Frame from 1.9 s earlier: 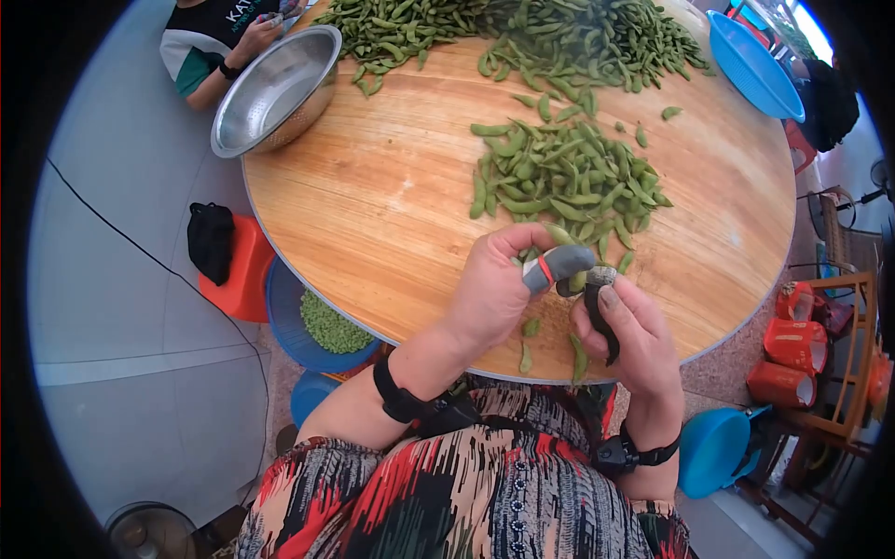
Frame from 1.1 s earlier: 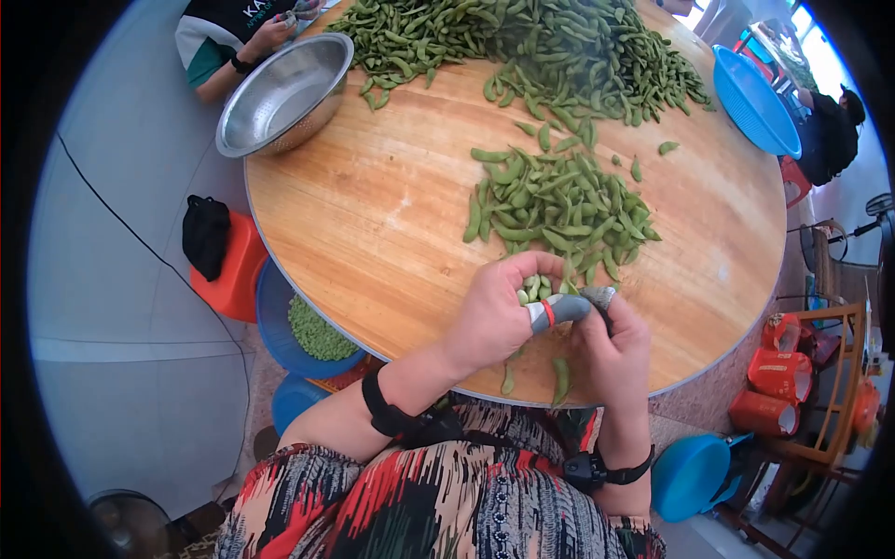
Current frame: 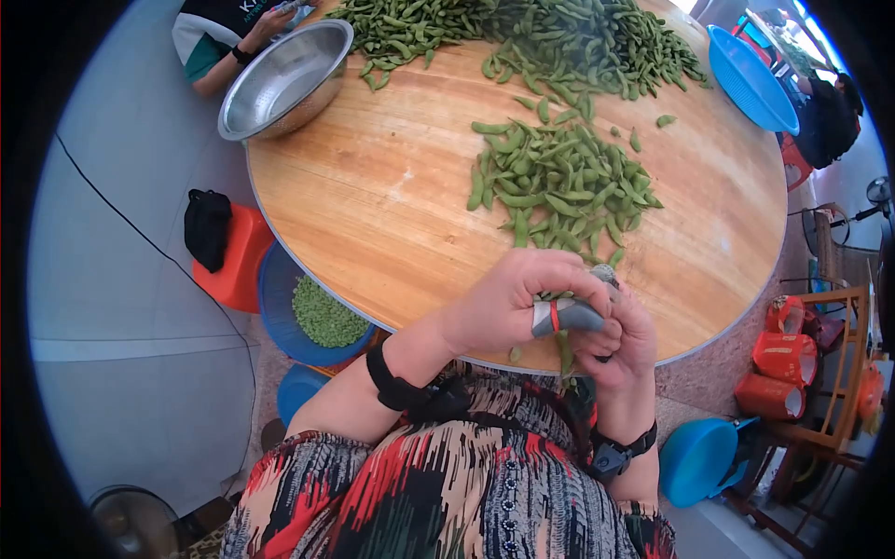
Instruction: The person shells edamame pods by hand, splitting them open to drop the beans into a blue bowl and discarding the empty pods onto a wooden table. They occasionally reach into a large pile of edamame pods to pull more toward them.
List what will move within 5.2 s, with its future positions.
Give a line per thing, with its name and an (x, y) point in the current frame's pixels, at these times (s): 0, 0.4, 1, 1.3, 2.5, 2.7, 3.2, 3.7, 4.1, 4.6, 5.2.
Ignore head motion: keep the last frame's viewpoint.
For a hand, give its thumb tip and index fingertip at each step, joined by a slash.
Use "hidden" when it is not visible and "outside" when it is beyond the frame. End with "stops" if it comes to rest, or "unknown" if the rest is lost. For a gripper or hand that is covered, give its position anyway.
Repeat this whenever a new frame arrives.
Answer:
small black-handled shelling knife: (604, 340) (641, 293) (633, 295) (634, 356) (613, 308) (614, 311) (623, 325) (629, 305) (618, 295) (560, 304) (662, 145)
handful of shelled beans: (545, 296) (553, 274) (564, 282) (342, 263) hidden hidden hidden hidden hidden hidden hidden
green edamame pod: hidden (594, 287) (604, 285) (595, 392) hidden hidden hidden hidden hidden hidden hidden
green edamame pod: hidden hidden hidden hidden (595, 258) (592, 258) (611, 295) (610, 260) (588, 286) (536, 289) hidden
left hand: (589, 326)/(597, 308) (591, 301)/(578, 279) (588, 297)/(595, 275) (347, 256)/(357, 232) (603, 258)/(606, 254) (599, 258)/(601, 257) (616, 293)/(618, 290) (610, 267)/(614, 257) (598, 267)/(604, 264) (545, 274)/(552, 266) (538, 286)/(555, 269)
right hand: (610, 288)/(603, 291) (617, 278)/(614, 284) (628, 272)/(621, 275) (640, 331)/(630, 319) (630, 276)/(609, 282) (624, 281)/(607, 291) (620, 299)/(604, 295) (622, 281)/(616, 286) (589, 290)/(588, 287) (548, 284)/(540, 296) (654, 156)/(663, 150)

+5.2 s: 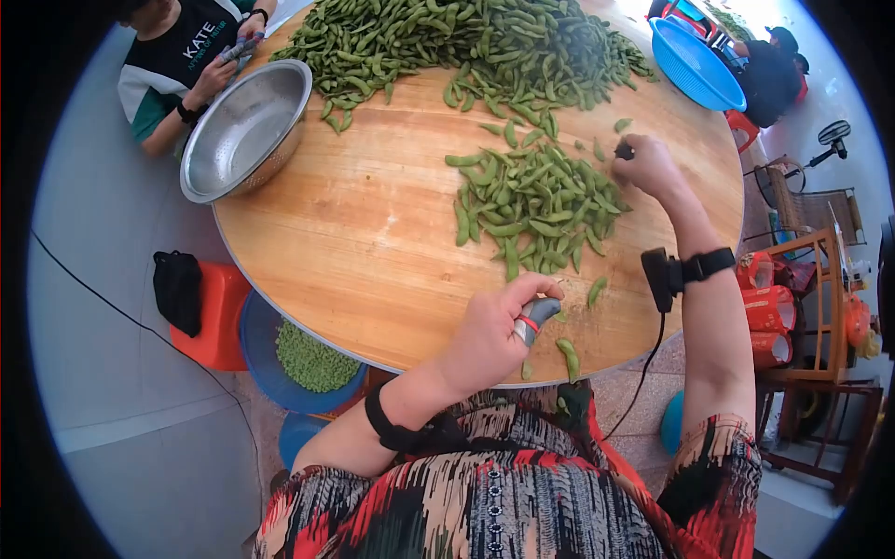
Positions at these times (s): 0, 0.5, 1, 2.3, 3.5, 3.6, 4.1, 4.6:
small black-handled shelling knife: (624, 151) (602, 316) (614, 287) (591, 320) (591, 327) (588, 330) (573, 315) (590, 283)
green edamame pod: (596, 291) (595, 281) (594, 274) (556, 302) hidden hidden hidden hidden
handful of shelled beans: hidden (549, 326) hidden (528, 308) (509, 327) (505, 320) hidden hidden
left hand: (541, 310)/(554, 291) (530, 277)/(566, 284) (561, 405)/(591, 371) (573, 319)/(564, 297) (558, 338)/(564, 322) (554, 332)/(558, 313) (528, 311)/(537, 295) (547, 317)/(556, 295)
right hand: (618, 162)/(625, 154) (578, 317)/(578, 302) (605, 290)/(610, 281) (574, 312)/(564, 319) (575, 323)/(565, 322) (561, 327)/(561, 320) (552, 307)/(552, 308) (568, 280)/(580, 271)

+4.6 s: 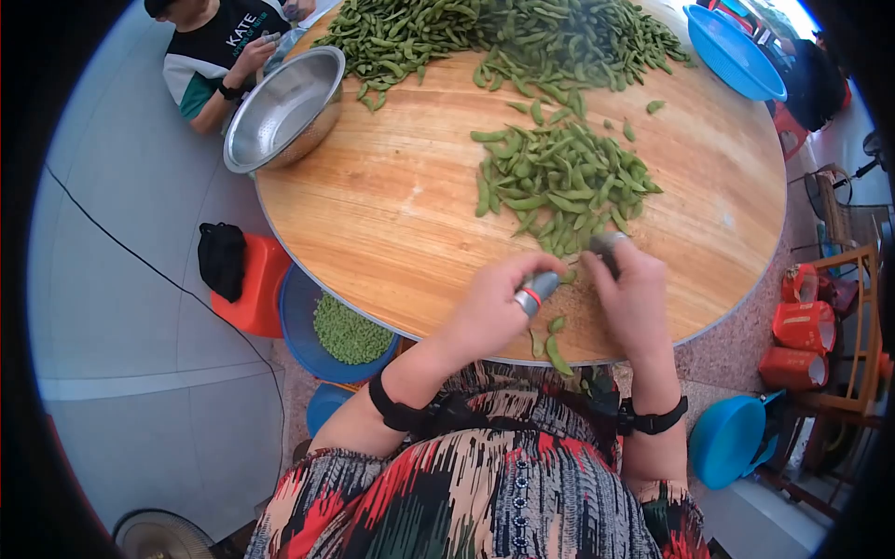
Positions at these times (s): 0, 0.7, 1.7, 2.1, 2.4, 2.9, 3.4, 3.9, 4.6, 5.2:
small black-handled shelling knife: (607, 260) (595, 329) (622, 289) (606, 298) (584, 330) (581, 346) (576, 267) (607, 280) (584, 325) (598, 306)
green edamame pod: (568, 275) (568, 289) (557, 309) hidden hidden hidden hidden hidden hidden hidden
green edamame pod: hidden hidden (576, 278) (556, 271) (556, 286) (557, 321) hidden hidden hidden hidden
green edamame pod: hidden hidden hidden hidden hidden hidden (553, 250) (573, 274) (550, 263) (555, 268)
left hand: (558, 290)/(569, 270) (567, 279)/(561, 263) (545, 308)/(570, 288) (562, 285)/(568, 265) (560, 279)/(558, 275) (555, 307)/(559, 304) (516, 291)/(536, 276) (552, 289)/(563, 252) (564, 266)/(564, 273) (578, 289)/(572, 281)
right hand: (584, 254)/(598, 247) (596, 299)/(583, 326) (602, 292)/(611, 260) (574, 297)/(575, 292) (579, 306)/(573, 328) (570, 316)/(562, 326) (557, 256)/(564, 248) (579, 279)/(590, 266) (581, 297)/(563, 306) (577, 297)/(568, 301)

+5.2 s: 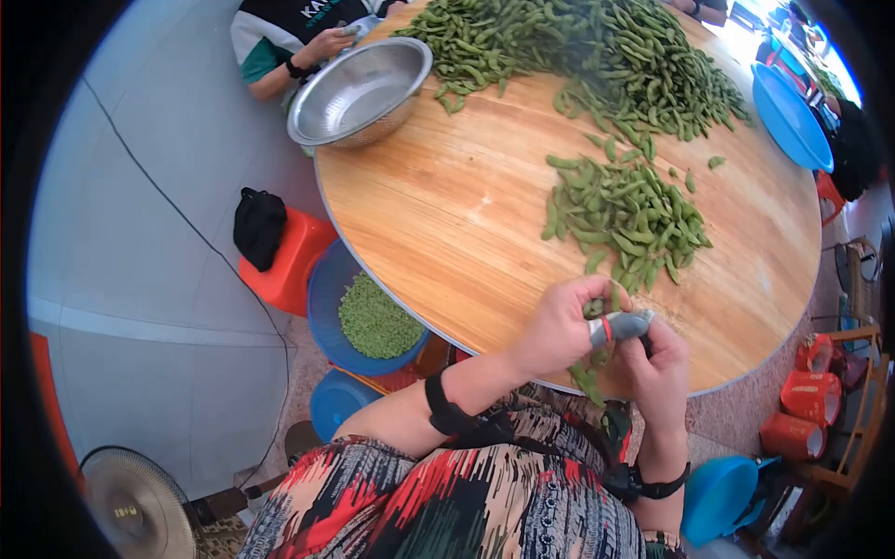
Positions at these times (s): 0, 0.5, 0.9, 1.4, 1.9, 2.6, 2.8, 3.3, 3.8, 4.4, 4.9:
small black-handled shelling knife: (645, 345) (667, 322) (667, 325) (654, 368) (656, 338) (645, 341) (635, 367) (628, 373) (625, 362) (666, 317) (635, 370)
green edamame pod: (614, 303) (633, 316) hidden hidden hidden hidden hidden hidden hidden hidden hidden
green edamame pod: hidden hidden (598, 296) (598, 296) (598, 296) (608, 316) (612, 321) (613, 332) (600, 320) hidden hidden
green edamame pod: hidden hidden hidden hidden hidden hidden hidden hidden hidden (639, 297) (619, 327)
left hand: (633, 326)/(627, 317) (627, 330)/(646, 294) (633, 339)/(659, 295) (631, 360)/(647, 339) (376, 267)/(384, 254) (601, 330)/(610, 300) (616, 325)/(621, 309) (614, 339)/(612, 325) (601, 341)/(616, 310) (617, 336)/(624, 307) (624, 310)/(624, 305)
right hand: (628, 333)/(619, 336) (651, 312)/(646, 306) (651, 315)/(642, 322) (662, 327)/(654, 337) (629, 334)/(638, 321) (622, 332)/(618, 334) (636, 345)/(625, 363) (628, 351)/(620, 365) (621, 342)/(615, 356) (651, 308)/(657, 305) (643, 344)/(619, 351)

